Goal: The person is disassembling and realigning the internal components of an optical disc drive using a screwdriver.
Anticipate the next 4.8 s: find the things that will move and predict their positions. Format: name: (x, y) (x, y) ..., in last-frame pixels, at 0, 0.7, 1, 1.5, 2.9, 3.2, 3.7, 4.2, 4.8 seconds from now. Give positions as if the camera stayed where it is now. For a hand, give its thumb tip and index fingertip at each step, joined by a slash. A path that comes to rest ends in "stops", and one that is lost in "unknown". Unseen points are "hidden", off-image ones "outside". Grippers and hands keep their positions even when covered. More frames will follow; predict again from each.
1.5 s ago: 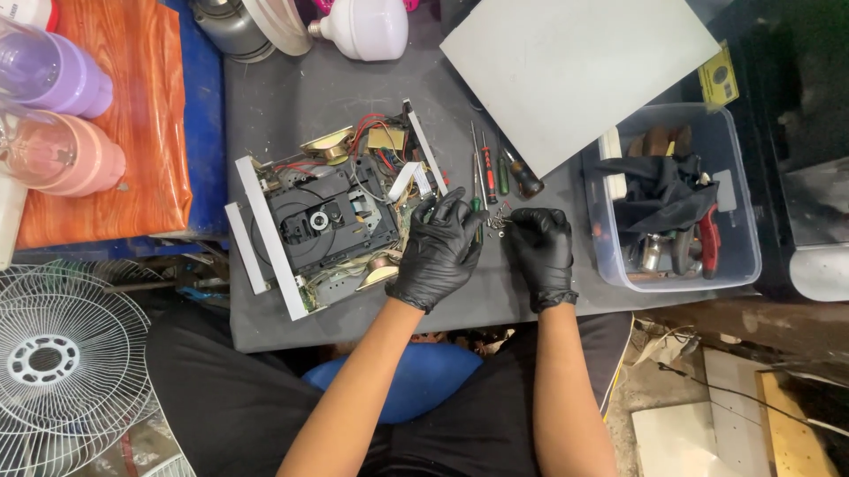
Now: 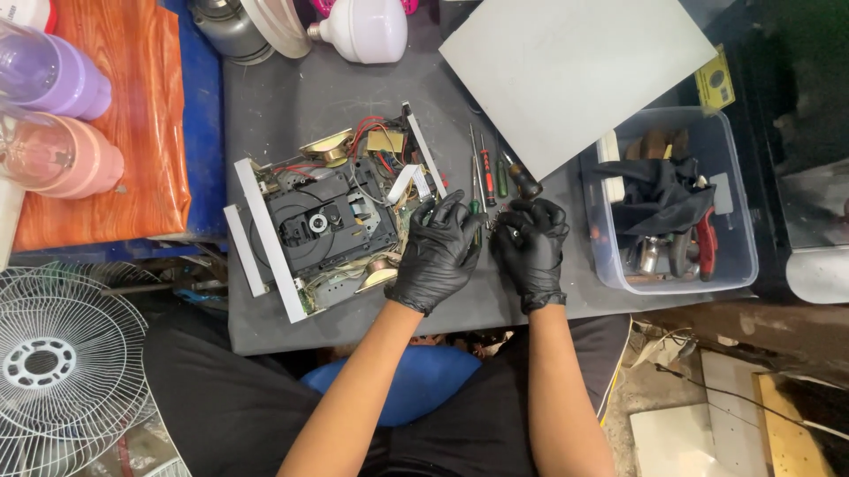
right hand: (502, 227)/(502, 224) (501, 224)/(501, 220) (499, 224)/(497, 217) (496, 230)/(493, 220) (519, 217)/(535, 204) (508, 220)/(519, 208) (497, 223)/(502, 207) (502, 223)/(509, 214) (497, 210)/(498, 200)

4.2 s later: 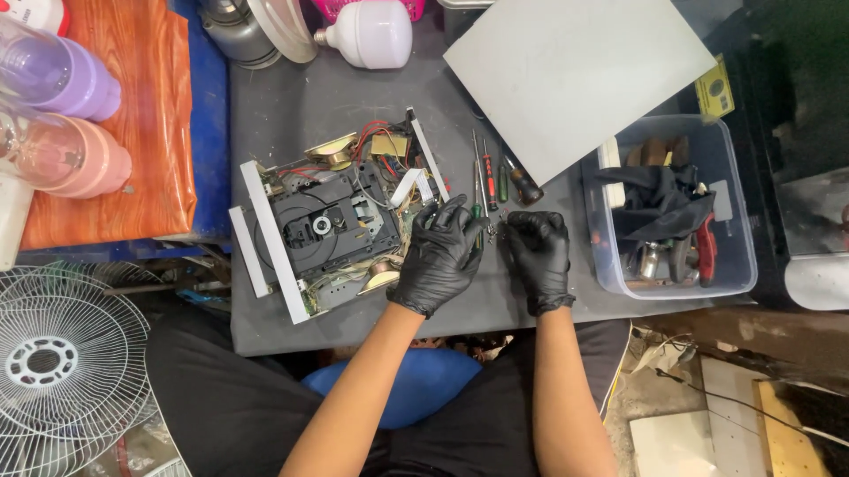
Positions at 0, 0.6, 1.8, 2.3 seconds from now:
left hand: (476, 252)/(488, 224) (478, 253)/(489, 224) (495, 240)/(487, 227) (477, 234)/(475, 230)
right hand: (504, 227)/(511, 219) (499, 215)/(501, 205) (500, 218)/(513, 215) (482, 229)/(498, 223)

